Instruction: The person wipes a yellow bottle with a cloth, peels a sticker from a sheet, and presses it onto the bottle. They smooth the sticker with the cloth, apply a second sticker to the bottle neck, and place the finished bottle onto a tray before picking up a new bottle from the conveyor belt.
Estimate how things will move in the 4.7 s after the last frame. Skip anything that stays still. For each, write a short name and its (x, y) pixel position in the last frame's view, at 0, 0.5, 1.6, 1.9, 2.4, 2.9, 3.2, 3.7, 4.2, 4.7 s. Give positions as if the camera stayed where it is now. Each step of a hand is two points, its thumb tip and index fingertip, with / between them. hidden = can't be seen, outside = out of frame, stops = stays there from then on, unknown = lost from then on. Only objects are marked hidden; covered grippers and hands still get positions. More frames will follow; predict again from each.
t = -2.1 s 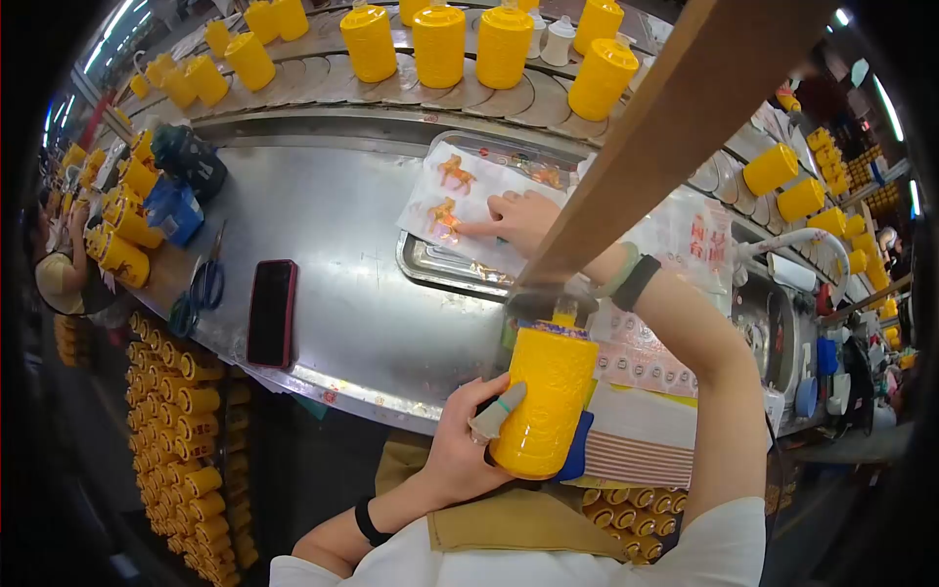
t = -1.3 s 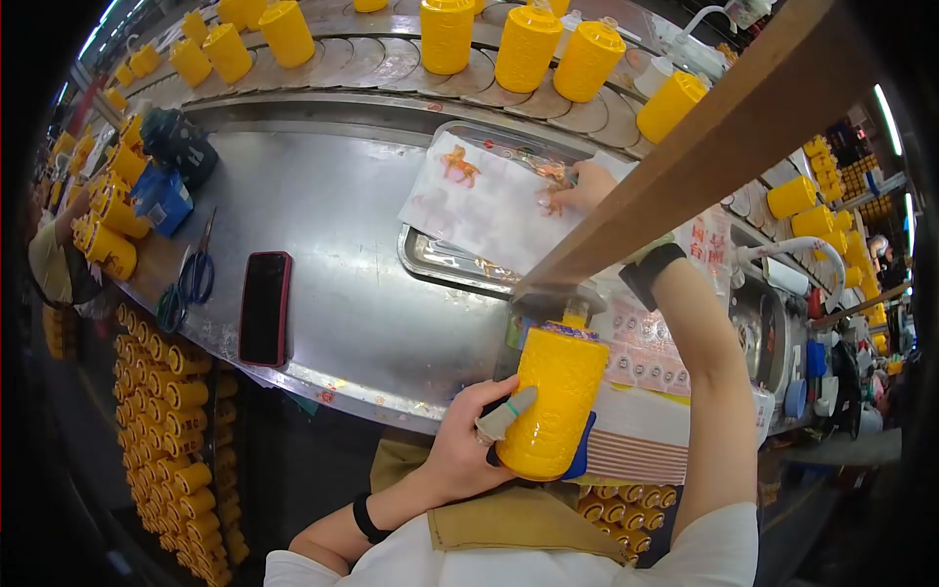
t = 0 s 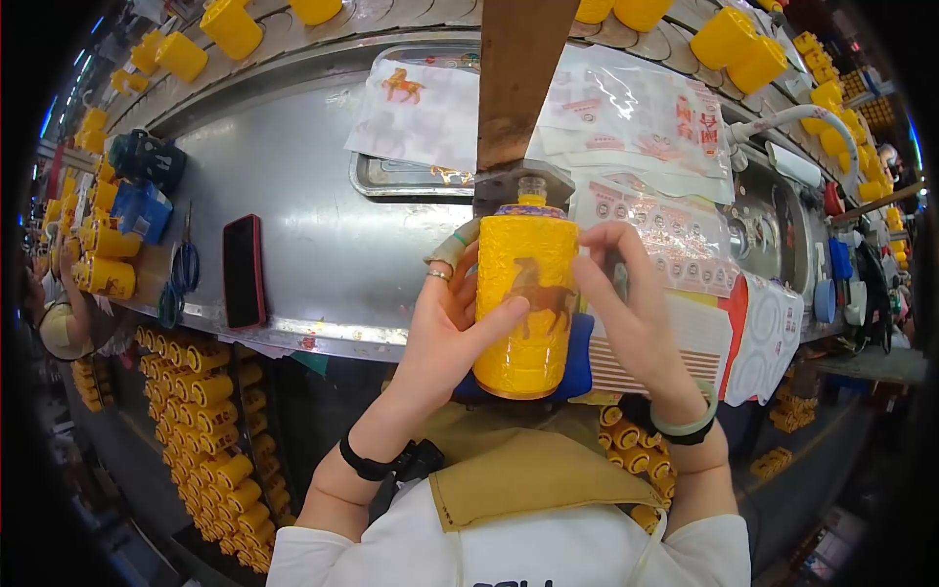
green and black squeegee: (609, 312) (612, 299) (613, 301) (609, 303) (606, 303) (596, 271) (588, 245) (543, 324) (577, 303) (603, 278)
left hand: (521, 300)/(485, 227) (501, 280)/(481, 227) (517, 324)/(480, 236) (523, 329)/(479, 239) (522, 327)/(479, 239) (524, 326)/(480, 238) (526, 327)/(481, 237) (449, 298)/(461, 250) (558, 402)/(500, 268) (519, 276)/(506, 228)
right hand: (565, 276)/(580, 250) (558, 287)/(573, 276) (568, 284)/(576, 269) (562, 289)/(571, 271) (562, 285)/(575, 272) (571, 290)/(583, 268) (601, 260)/(587, 217) (550, 374)/(522, 375) (596, 293)/(595, 263) (544, 283)/(577, 233)

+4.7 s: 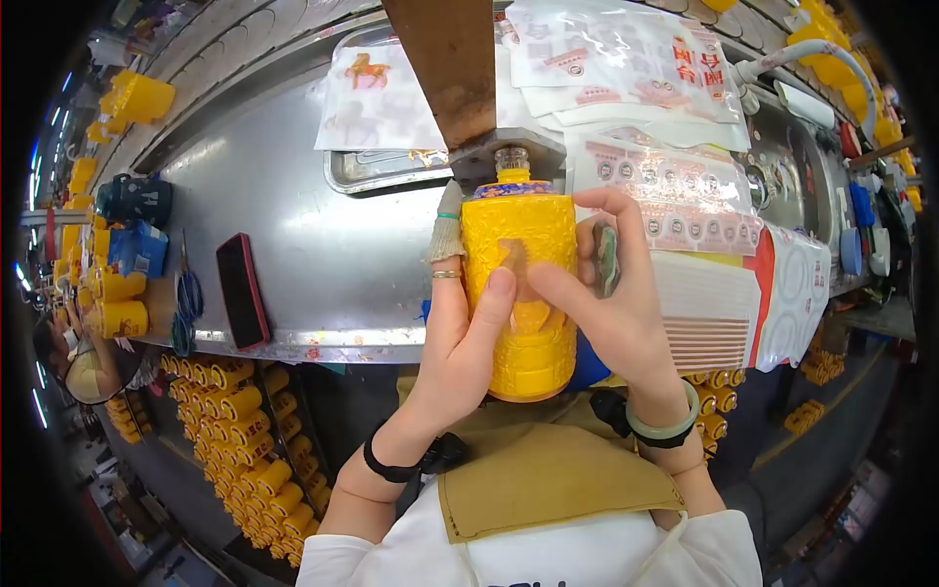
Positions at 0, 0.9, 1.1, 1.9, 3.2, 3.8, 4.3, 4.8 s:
green and black squeegee: (607, 258) (611, 264) (614, 263) (507, 247) (623, 270) (603, 272) (617, 266) (596, 277)
left hand: (505, 270)/(487, 212) (505, 271)/(490, 211) (505, 268)/(487, 209) (540, 300)/(492, 225) (558, 405)/(518, 286) (502, 286)/(462, 205) (508, 287)/(469, 210) (502, 283)/(475, 215)
right hand: (536, 274)/(572, 207) (546, 282)/(571, 206) (546, 281)/(570, 206) (556, 250)/(488, 182) (636, 259)/(636, 225) (532, 287)/(569, 245) (556, 279)/(574, 248) (608, 264)/(612, 229)

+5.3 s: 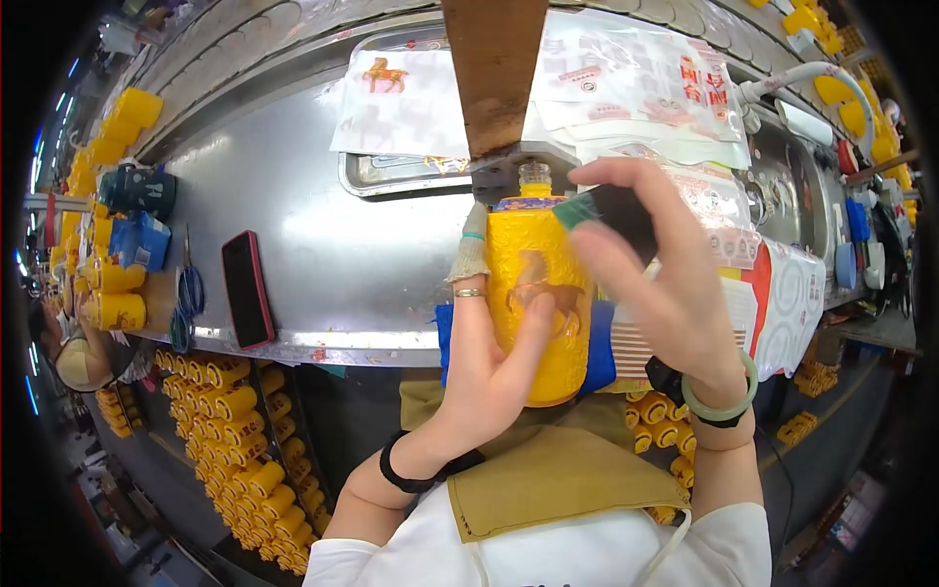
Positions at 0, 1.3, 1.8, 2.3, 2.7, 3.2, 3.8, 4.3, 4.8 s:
green and black squeegee: (605, 220) (583, 200) (604, 263) (615, 267) (614, 266) (607, 262) (540, 182) (650, 337) (660, 311)
left hand: (546, 299)/(516, 245) (520, 344)/(461, 239) (524, 274)/(484, 205) (527, 276)/(484, 204) (523, 275)/(482, 204) (510, 291)/(478, 214) (397, 304)/(443, 228) (552, 415)/(521, 302) (610, 423)/(579, 297)
right hand: (582, 250)/(592, 188) (597, 212)/(564, 155) (587, 249)/(594, 197) (544, 278)/(587, 215) (546, 279)/(587, 214) (586, 268)/(601, 198) (562, 212)/(538, 162) (659, 339)/(678, 307) (681, 310)/(693, 266)

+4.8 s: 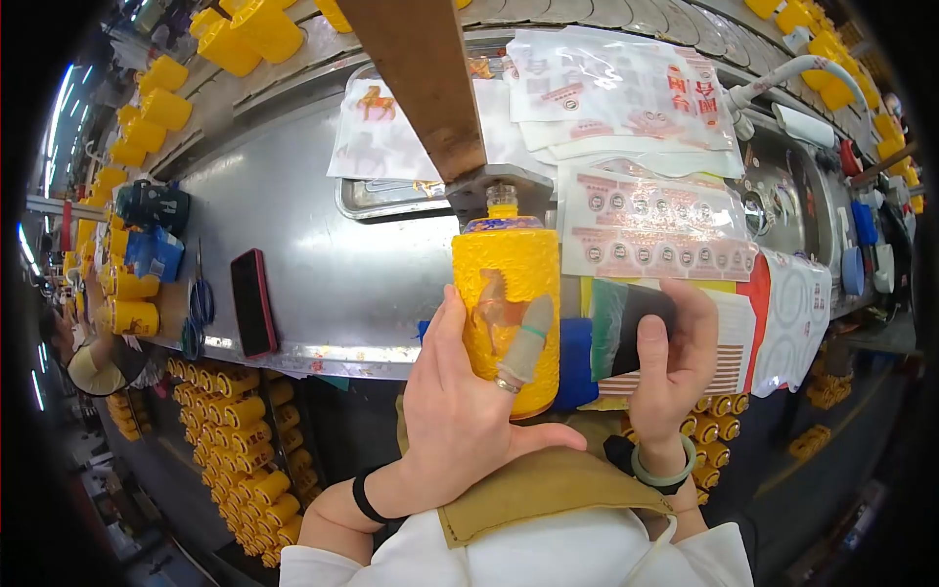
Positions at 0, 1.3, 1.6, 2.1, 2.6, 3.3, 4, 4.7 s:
orange horse sticker: (503, 310) (510, 308) (527, 306) (528, 306) (500, 302) (508, 309) (498, 311) (509, 309)
green and black squeegee: (627, 327) (570, 334) (590, 285) (494, 383) (533, 317) (620, 323) (605, 302) (599, 312)
left hand: (578, 439)/(539, 314) (533, 384)/(485, 306) (528, 394)/(457, 297) (524, 393)/(452, 294) (517, 392)/(457, 294) (544, 433)/(497, 322) (557, 429)/(534, 318) (541, 414)/(492, 316)
right hand: (649, 326)/(662, 280) (576, 314)/(580, 286) (609, 280)/(594, 229) (516, 420)/(473, 420) (557, 364)/(534, 351) (625, 330)/(653, 292) (612, 286)/(614, 262) (614, 297)/(617, 263)

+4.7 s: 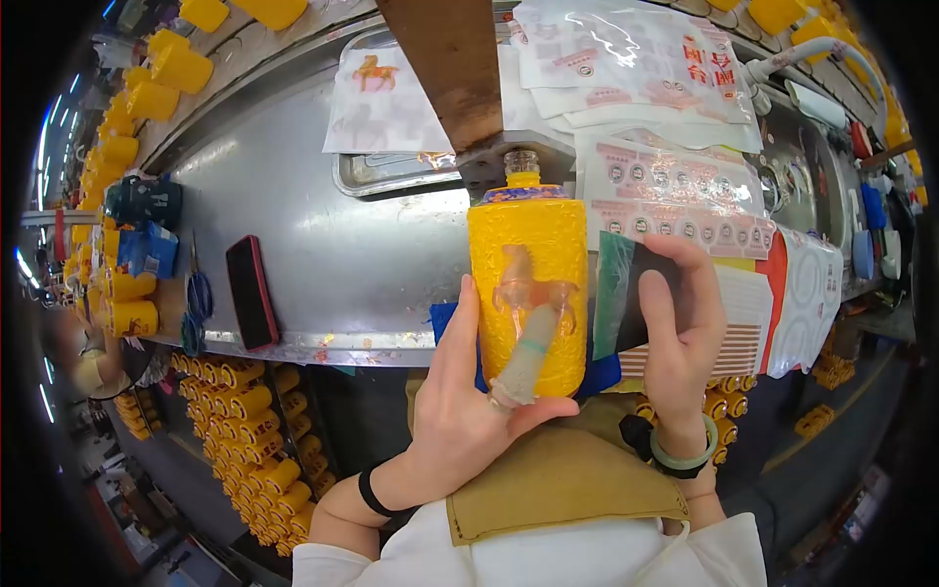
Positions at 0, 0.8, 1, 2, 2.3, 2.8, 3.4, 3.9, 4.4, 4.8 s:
yellow textured bottle: (528, 293) (527, 295) (528, 294) (535, 302) (533, 298) (524, 295) (509, 297) stops
orange horse sticker: (533, 292) (533, 291) (531, 291) (528, 295) (518, 292) (502, 292) (486, 298) (481, 300) stops
green and black squeegee: (631, 295) (623, 304) (585, 325) (629, 340) (741, 321) (805, 254) (806, 238) (806, 227) (830, 243) (828, 307)
left hand: (567, 405)/(516, 301) (576, 411)/(527, 300) (573, 395)/(510, 289) (417, 375)/(453, 274) (416, 356)/(446, 265) (418, 336)/(443, 265) (413, 321)/(430, 258) (401, 301)/(441, 249) (406, 291)/(455, 250) (394, 285)/(449, 240)
right hand: (648, 278)/(650, 241) (639, 286)/(641, 252) (607, 302)/(609, 271) (656, 346)/(643, 322) (723, 307)/(730, 292) (800, 247)/(793, 235) (829, 222)/(824, 227) (799, 204)/(794, 202) (814, 222)/(804, 217) (833, 302)/(832, 318)

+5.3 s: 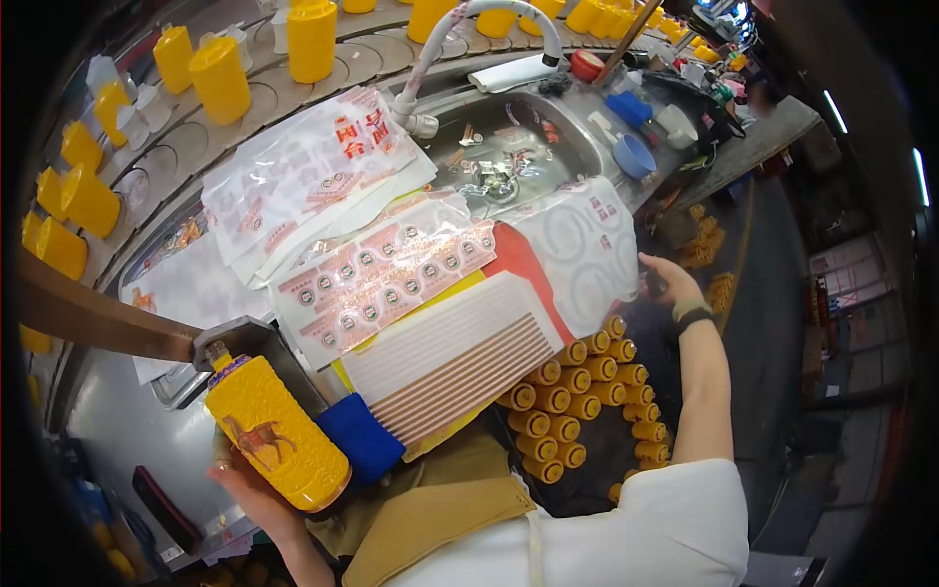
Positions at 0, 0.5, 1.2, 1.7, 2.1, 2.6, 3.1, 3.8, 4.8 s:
green and black squeegee: (650, 283) (648, 304) (643, 336) hidden hidden hidden hidden (396, 304) (338, 447)
left hand: (206, 466)/(225, 414) (207, 465)/(226, 413) (206, 460)/(225, 410) (206, 464)/(225, 414) (208, 468)/(226, 416) (208, 458)/(227, 412) (207, 470)/(227, 421) (229, 495)/(238, 438) (288, 481)/(233, 425)
right hand: (642, 256)/(643, 266) (663, 240)/(658, 238) (640, 307)/(635, 310) (638, 288)/(661, 280) (522, 174)/(511, 166) (528, 190)/(518, 181) (516, 201)/(515, 188) (361, 318)/(369, 309) (309, 467)/(313, 442)

